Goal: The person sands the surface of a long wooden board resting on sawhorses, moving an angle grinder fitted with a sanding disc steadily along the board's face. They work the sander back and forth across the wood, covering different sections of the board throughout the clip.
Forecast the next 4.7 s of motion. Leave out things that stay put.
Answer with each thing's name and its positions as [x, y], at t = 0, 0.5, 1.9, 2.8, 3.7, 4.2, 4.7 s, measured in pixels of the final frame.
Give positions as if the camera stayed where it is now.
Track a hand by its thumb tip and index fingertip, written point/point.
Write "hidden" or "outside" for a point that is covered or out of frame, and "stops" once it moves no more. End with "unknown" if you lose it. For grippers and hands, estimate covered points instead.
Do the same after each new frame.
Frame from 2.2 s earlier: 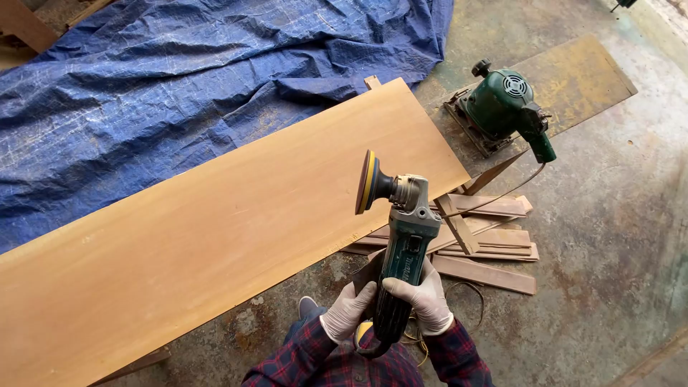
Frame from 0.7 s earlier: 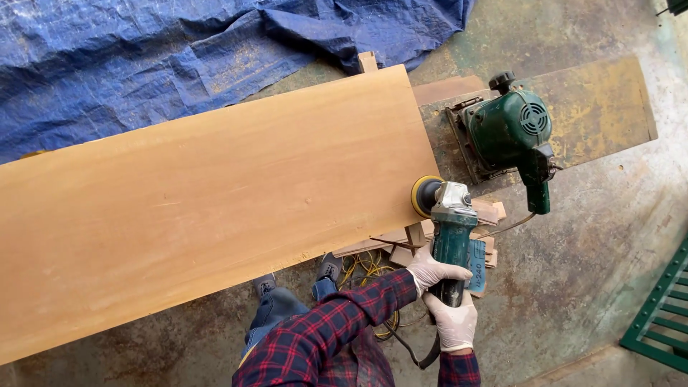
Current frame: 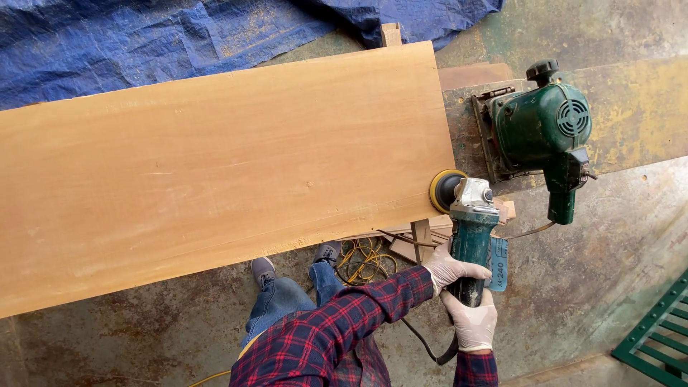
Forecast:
teal angle grinder with sanding disc: [470, 234] [449, 235] [278, 280] [334, 267] [468, 222] [470, 226] [402, 239]
blue-backed sandpaper piece: [498, 263] [478, 263] [309, 302] [365, 293] [496, 248] [498, 252] [435, 263]
left hand: [488, 275]/[483, 250] [468, 274]/[460, 246] [295, 320]/[299, 296] [352, 309]/[351, 281] [485, 260]/[475, 231] [490, 263]/[478, 237] [426, 280]/[422, 258]
right hand: [444, 287]/[460, 285] [427, 293]/[444, 291] [280, 346]/[310, 327] [330, 331]/[357, 314] [445, 279]/[466, 269] [451, 283]/[469, 272] [400, 304]/[422, 285]

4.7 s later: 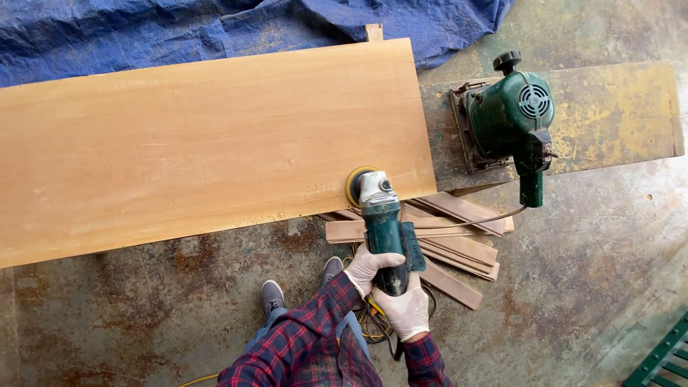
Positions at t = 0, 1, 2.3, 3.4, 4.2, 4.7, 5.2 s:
teal angle grinder with sanding disc: [382, 224] [426, 219] [309, 249] [183, 268] [249, 251] [309, 238] [383, 224]
blue-backed sandpaper piece: [412, 246] [455, 243] [336, 269] [215, 277] [277, 266] [336, 257] [410, 247]
left hand: [401, 261]/[400, 242] [445, 256]/[447, 241] [323, 288]/[328, 264] [202, 296]/[213, 277] [265, 285]/[274, 268] [323, 273]/[326, 254] [399, 258]/[399, 241]
right hand: [375, 285]/[400, 271] [412, 279]/[430, 277] [301, 315]/[328, 305] [191, 334]/[225, 303] [250, 315]/[279, 296] [306, 300]/[332, 289] [369, 283]/[389, 279]

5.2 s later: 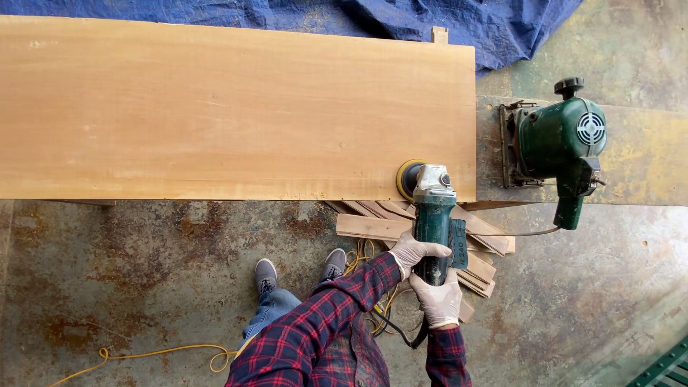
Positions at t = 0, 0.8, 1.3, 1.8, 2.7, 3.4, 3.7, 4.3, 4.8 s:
teal angle grinder with sanding disc: [432, 217] [492, 222] [446, 227] [381, 233] [221, 225] [279, 226] [317, 224] [407, 216] [481, 219]
blue-backed sandpaper piece: [458, 243] [516, 250] [471, 254] [406, 259] [258, 240] [311, 244] [347, 245] [434, 243] [506, 248]
left hand: [447, 252]/[445, 236] [508, 258]/[502, 239] [460, 263]/[459, 249] [394, 271]/[397, 255] [242, 255]/[251, 242] [296, 259]/[301, 244] [333, 259]/[337, 244] [422, 254]/[422, 240] [496, 255]/[489, 236]
right hand: [411, 272]/[428, 272] [466, 272]/[478, 273] [423, 281]/[440, 281] [362, 291]/[385, 290] [225, 294]/[258, 266] [275, 293]/[305, 272] [310, 289]/[337, 277] [389, 276]/[410, 273] [454, 269]/[471, 267]

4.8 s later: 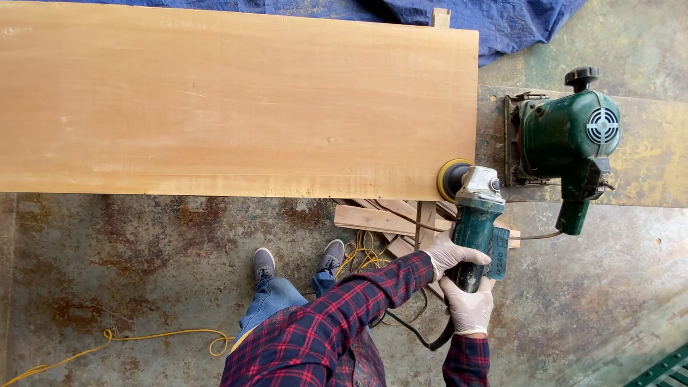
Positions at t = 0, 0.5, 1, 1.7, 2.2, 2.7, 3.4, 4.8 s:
teal angle grinder with sanding disc: [473, 221] [488, 226] [443, 231] [335, 234] [252, 226] [303, 229] [248, 229] [372, 234]
blue-backed sandpaper piece: [498, 253] [510, 258] [468, 263] [359, 260] [285, 244] [330, 253] [274, 250] [395, 265]
left hand: [486, 260]/[481, 239] [499, 265]/[495, 241] [456, 273]/[455, 254] [345, 275]/[347, 249] [270, 261]/[279, 247] [316, 268]/[322, 247] [260, 268]/[269, 251] [380, 277]/[383, 253]
right hand: [441, 273]/[460, 271] [454, 277]/[473, 271] [415, 287]/[432, 284] [317, 298]/[343, 291] [249, 295]/[280, 277] [291, 294]/[320, 281] [243, 297]/[277, 276] [345, 294]/[369, 294]

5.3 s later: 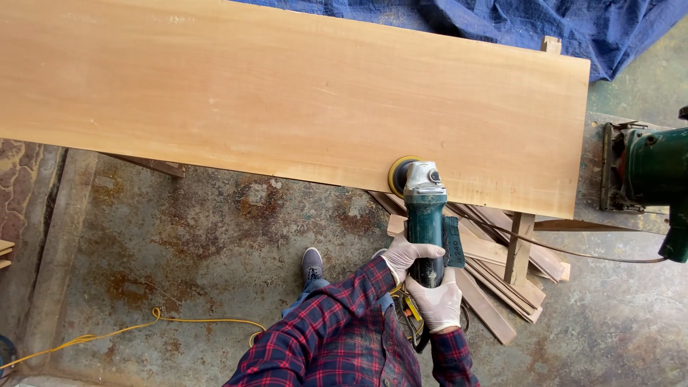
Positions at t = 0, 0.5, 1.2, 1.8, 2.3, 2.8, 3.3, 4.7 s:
teal angle grinder with sanding disc: [425, 215] [363, 208] [500, 213] [578, 219] [556, 221] [476, 224] [389, 224] [397, 197]
blue-backed sandpaper piece: [453, 242] [397, 229] [529, 240] [606, 249] [583, 251] [505, 250] [417, 246] [428, 218]
left hand: [439, 253]/[438, 233] [382, 242]/[382, 231] [517, 250]/[515, 236] [597, 255]/[583, 234] [574, 258]/[565, 244] [495, 262]/[487, 238] [405, 261]/[405, 238] [415, 229]/[412, 216]
right hand: [408, 274]/[430, 270] [364, 274]/[390, 257] [476, 267]/[491, 269] [548, 264]/[560, 269] [529, 270]/[542, 269] [456, 281]/[474, 279] [377, 286]/[399, 272] [398, 261]/[420, 242]

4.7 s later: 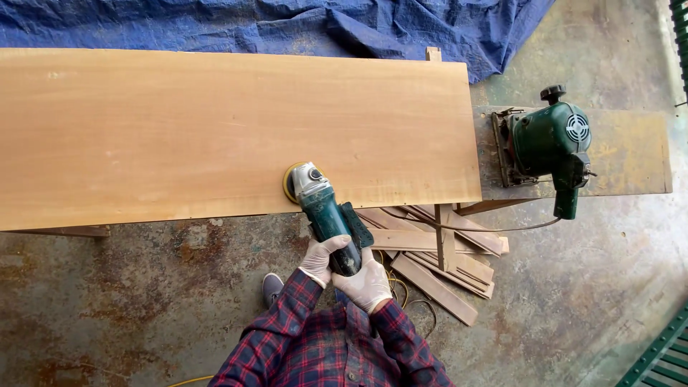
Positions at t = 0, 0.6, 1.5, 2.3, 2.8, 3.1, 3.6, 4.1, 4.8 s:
teal angle grinder with sanding disc: [324, 212] [473, 197] [416, 193] [456, 184] [507, 192] [512, 195] [513, 197] [508, 219] [470, 212]
blue-backed sandpaper piece: [357, 226] [502, 216] [449, 205] [487, 199] [534, 212] [536, 216] [537, 219] [536, 240] [499, 231]
left hand: [345, 239]/[344, 226] [495, 227]/[491, 220] [442, 219]/[435, 211] [481, 210]/[471, 198] [530, 219]/[514, 206] [532, 223]/[517, 208] [531, 226]/[515, 211] [531, 248]/[516, 230] [492, 243]/[488, 236]
right hand: [332, 273]/[354, 250] [466, 250]/[480, 248] [426, 247]/[440, 234] [457, 239]/[468, 230] [494, 243]/[506, 243] [494, 243]/[505, 243] [495, 245]/[508, 244] [492, 267]/[504, 268] [461, 263]/[474, 259]

